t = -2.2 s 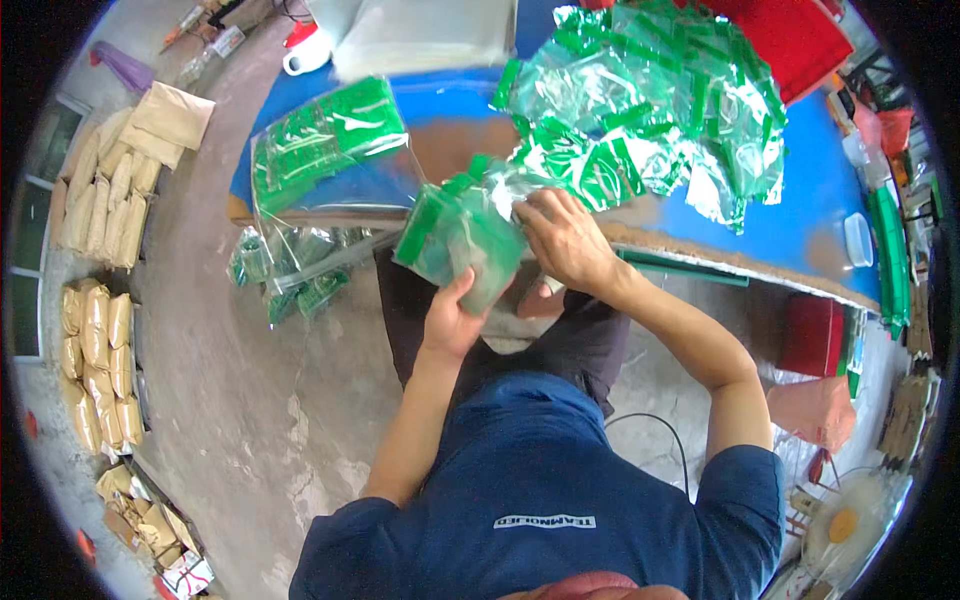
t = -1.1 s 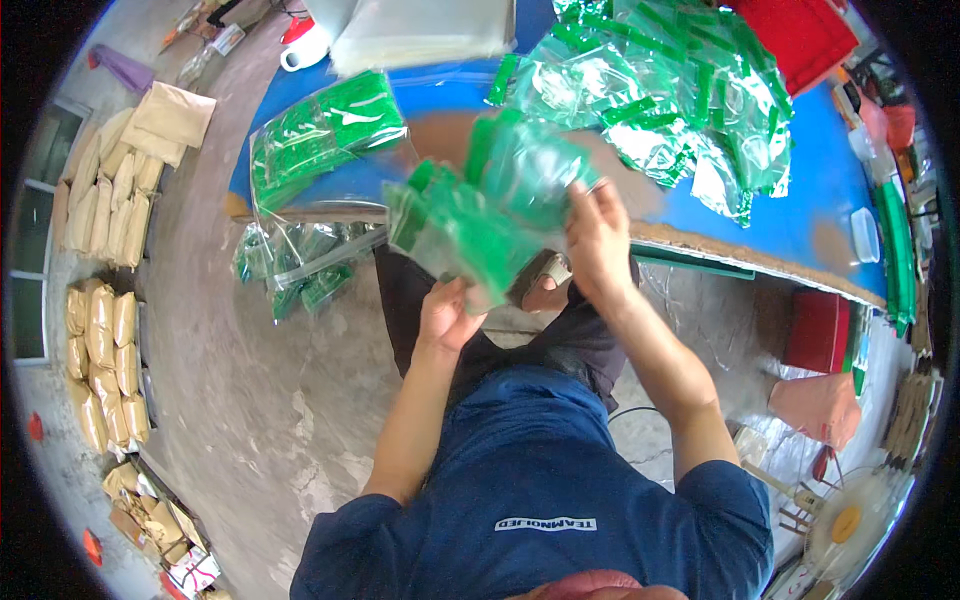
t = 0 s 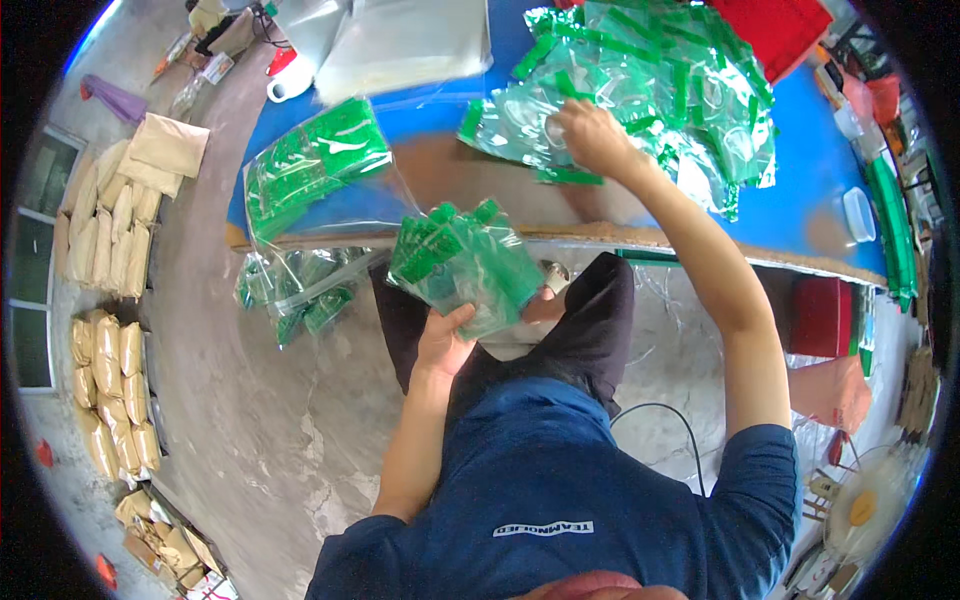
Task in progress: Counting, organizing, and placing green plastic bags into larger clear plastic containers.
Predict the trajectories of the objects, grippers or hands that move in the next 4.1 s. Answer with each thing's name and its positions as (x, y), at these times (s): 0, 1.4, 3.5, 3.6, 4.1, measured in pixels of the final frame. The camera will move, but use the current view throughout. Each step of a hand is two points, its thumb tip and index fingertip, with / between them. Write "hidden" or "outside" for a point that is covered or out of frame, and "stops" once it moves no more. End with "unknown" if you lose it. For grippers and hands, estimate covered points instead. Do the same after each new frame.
stack of small green plastic bags: (465, 267) (444, 266) (427, 243) (435, 249) (416, 244)
left hand: (469, 310)/(464, 272) (451, 306)/(454, 267) (424, 283)/(430, 258) (437, 289)/(439, 269) (426, 285)/(429, 261)
right hand: (566, 140)/(552, 115) (523, 208)/(523, 170) (492, 125)/(507, 116) (487, 167)/(493, 134) (484, 224)/(486, 182)

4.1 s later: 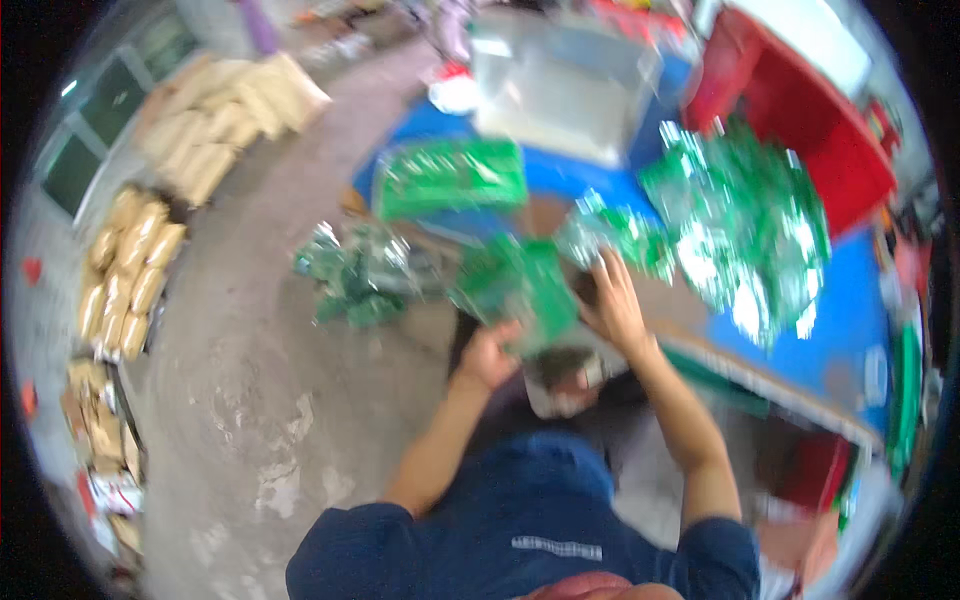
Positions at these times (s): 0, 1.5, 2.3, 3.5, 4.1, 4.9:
stack of small green plastic bags: (514, 289) (529, 308) (550, 302) (606, 248) (610, 238) (593, 263)
left hand: (509, 327)/(518, 308) (509, 340)/(526, 317) (525, 336)/(539, 316) (608, 277)/(597, 208) (612, 274)/(596, 195) (599, 302)/(603, 261)
right hand: (578, 296)/(595, 262) (615, 267)/(630, 243) (659, 256)/(680, 246) (600, 288)/(641, 237) (601, 288)/(633, 233) (626, 300)/(632, 286)

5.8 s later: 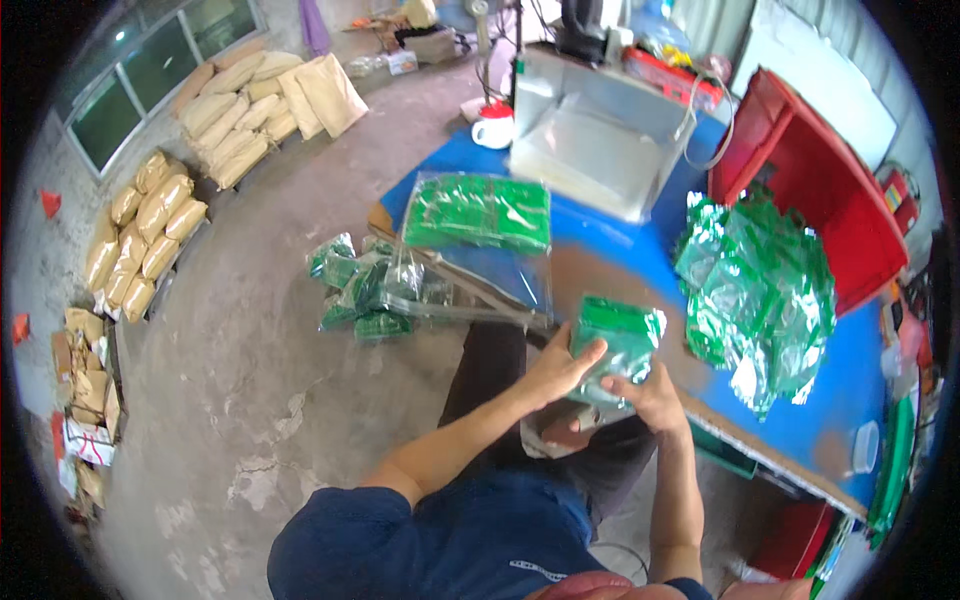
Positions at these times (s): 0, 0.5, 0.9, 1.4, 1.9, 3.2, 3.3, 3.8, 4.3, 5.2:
stack of small green plastic bags: (617, 348) (630, 344) (610, 369) (610, 368) (540, 485) (519, 512) (531, 501) (545, 403) (539, 397) (505, 311)
large clear zip bag of green bags: (477, 228) (477, 228) (477, 228) (477, 228) (477, 228) (477, 228) (477, 228) (477, 228) (477, 228) (501, 219)
left hand: (608, 350)/(590, 322) (615, 378)/(607, 345) (582, 401)/(597, 347) (602, 351)/(593, 317) (546, 425)/(586, 440) (524, 439)/(565, 454) (526, 439)/(566, 453) (492, 364)/(530, 363) (491, 345)/(483, 324) (509, 245)/(514, 237)
right hand: (605, 379)/(611, 349) (623, 369)/(628, 347) (605, 408)/(657, 306) (616, 369)/(631, 336) (661, 384)/(595, 371) (621, 436)/(552, 432) (608, 439)/(540, 445) (547, 413)/(574, 373) (542, 391)/(544, 364) (510, 289)/(498, 288)

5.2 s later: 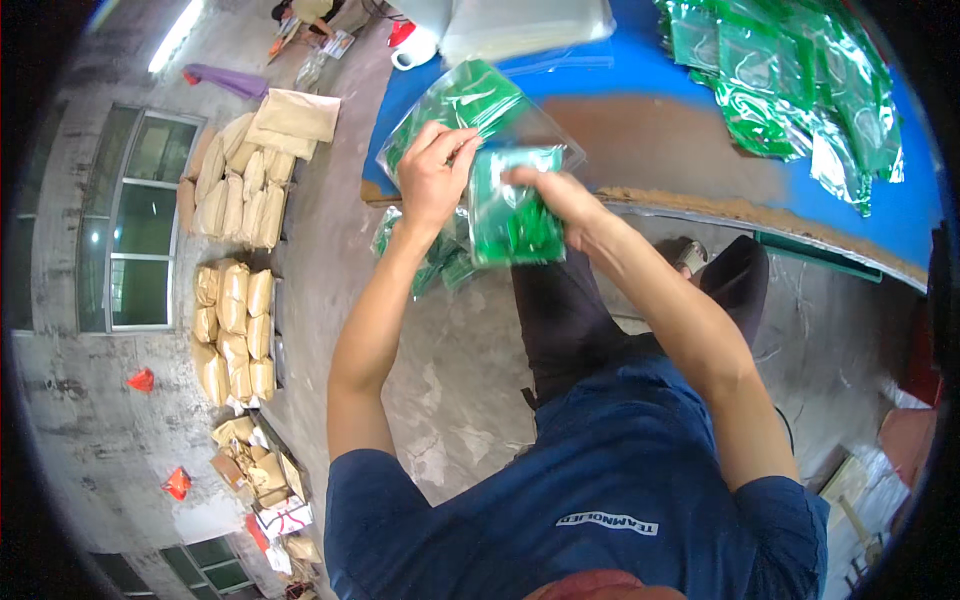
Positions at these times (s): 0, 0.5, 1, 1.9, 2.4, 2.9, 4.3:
stack of small green plastic bags: (516, 206) (508, 162) hidden hidden hidden hidden hidden
large clear zip bag of green bags: (465, 120) (521, 138) (534, 145) (539, 150) (538, 164) (550, 162) (550, 149)
left hand: (476, 142)/(474, 132) (518, 93)/(514, 85) (495, 73)/(478, 58) (492, 127)/(464, 97) (488, 113)/(482, 94) (518, 132)/(518, 102) (568, 145)/(554, 89)
right hand: (503, 183)/(500, 186) (448, 100)/(448, 118) (571, 104)/(551, 108) (606, 118)/(601, 142) (576, 96)/(600, 126) (593, 114)/(597, 142) (724, 79)/(749, 32)

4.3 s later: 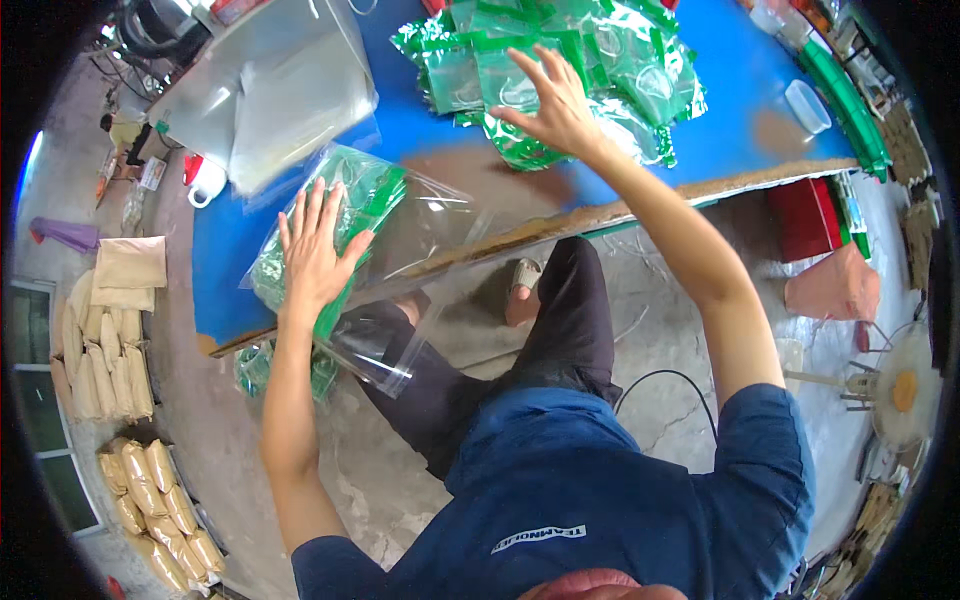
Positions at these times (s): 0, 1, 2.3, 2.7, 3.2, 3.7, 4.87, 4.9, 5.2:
large clear zip bag of green bags: (348, 247) (275, 271) stops
stack of small green plastic bags: hidden (485, 185) (406, 297) (413, 292) (398, 282) (412, 291) (419, 280) (421, 279) (423, 288)
left hand: (364, 236)/(337, 186) (455, 291)/(477, 301) (425, 329)/(410, 304) (428, 323)/(404, 299) (420, 309)/(413, 289) (427, 318)/(422, 293) (438, 309)/(435, 281) (438, 307)/(434, 279) (436, 325)/(435, 295)
right hand: (495, 109)/(513, 51) (505, 239)/(505, 193) (492, 268)/(454, 239) (462, 223)/(456, 223) (437, 220)/(432, 182) (460, 228)/(452, 180) (459, 225)/(451, 197) (456, 201)/(452, 171) (470, 268)/(452, 247)

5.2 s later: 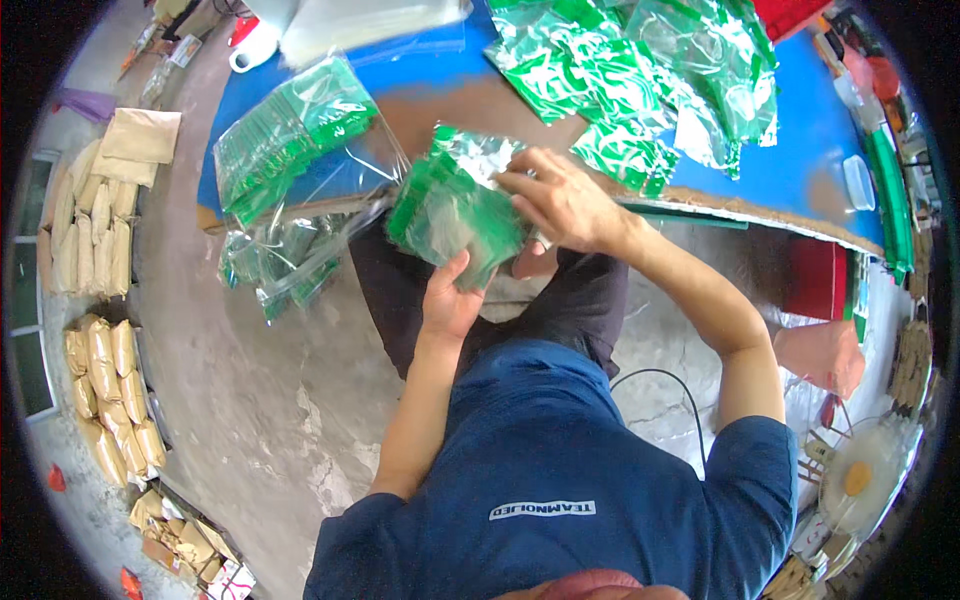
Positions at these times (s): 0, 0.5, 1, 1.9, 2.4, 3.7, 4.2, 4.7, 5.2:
stack of small green plastic bags: (458, 210) (437, 243) (433, 236) (446, 210) (474, 216) (503, 228) (571, 301) (441, 252) (420, 244)
left hand: (460, 252)/(464, 223) (439, 282)/(460, 243) (432, 284)/(433, 238) (442, 230)/(460, 209) (484, 242)/(487, 218) (507, 254)/(520, 235) (516, 294)/(553, 273) (445, 289)/(474, 234) (413, 280)/(438, 249)
right hand: (516, 203)/(503, 176) (496, 204)/(494, 172) (496, 168)/(512, 115) (502, 266)/(486, 225) (529, 216)/(522, 197) (526, 303)/(548, 253) (576, 267)/(564, 246) (584, 194)/(579, 175) (524, 213)/(528, 157)

